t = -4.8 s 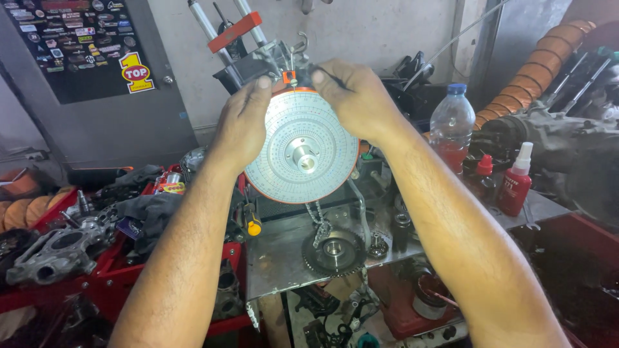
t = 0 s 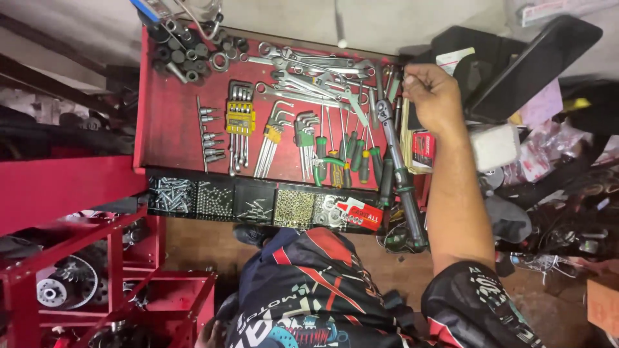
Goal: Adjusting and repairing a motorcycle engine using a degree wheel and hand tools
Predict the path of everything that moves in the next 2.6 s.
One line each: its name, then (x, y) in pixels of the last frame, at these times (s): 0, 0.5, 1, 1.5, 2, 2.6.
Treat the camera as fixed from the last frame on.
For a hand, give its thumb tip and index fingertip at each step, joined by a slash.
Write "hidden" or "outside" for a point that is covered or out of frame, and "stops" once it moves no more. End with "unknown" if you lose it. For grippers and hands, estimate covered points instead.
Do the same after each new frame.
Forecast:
thin black hand tool: (422, 83) (388, 69) (347, 89) (358, 90) (392, 64) (360, 63)
left hand: (217, 317)/(217, 314) (240, 327)/(238, 330) (254, 328)/(247, 328) (249, 326)/(244, 323) (238, 326)/(236, 323) (285, 336)/(284, 333)
right hand: (408, 78)/(406, 70) (375, 66)/(372, 59) (336, 89)/(332, 83) (348, 89)/(345, 83) (381, 62)/(379, 55) (350, 61)/(345, 56)

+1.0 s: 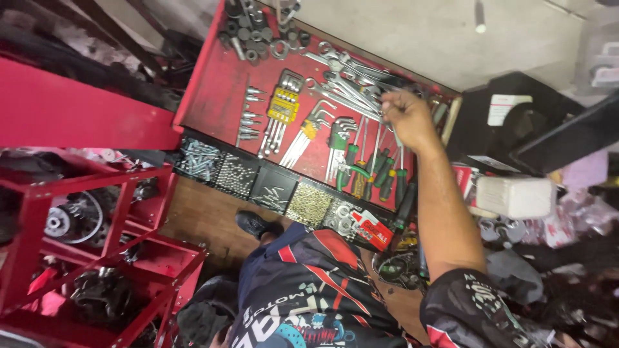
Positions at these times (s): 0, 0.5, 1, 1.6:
thin black hand tool: (397, 106) (406, 110) (446, 94) (416, 85)
left hand: (237, 314)/(229, 313) (233, 310)/(227, 307) (222, 307)/(220, 304) (264, 332)/(263, 329)
right hand: (385, 104)/(383, 97) (397, 107)/(395, 101) (436, 90)/(435, 83) (407, 81)/(403, 76)

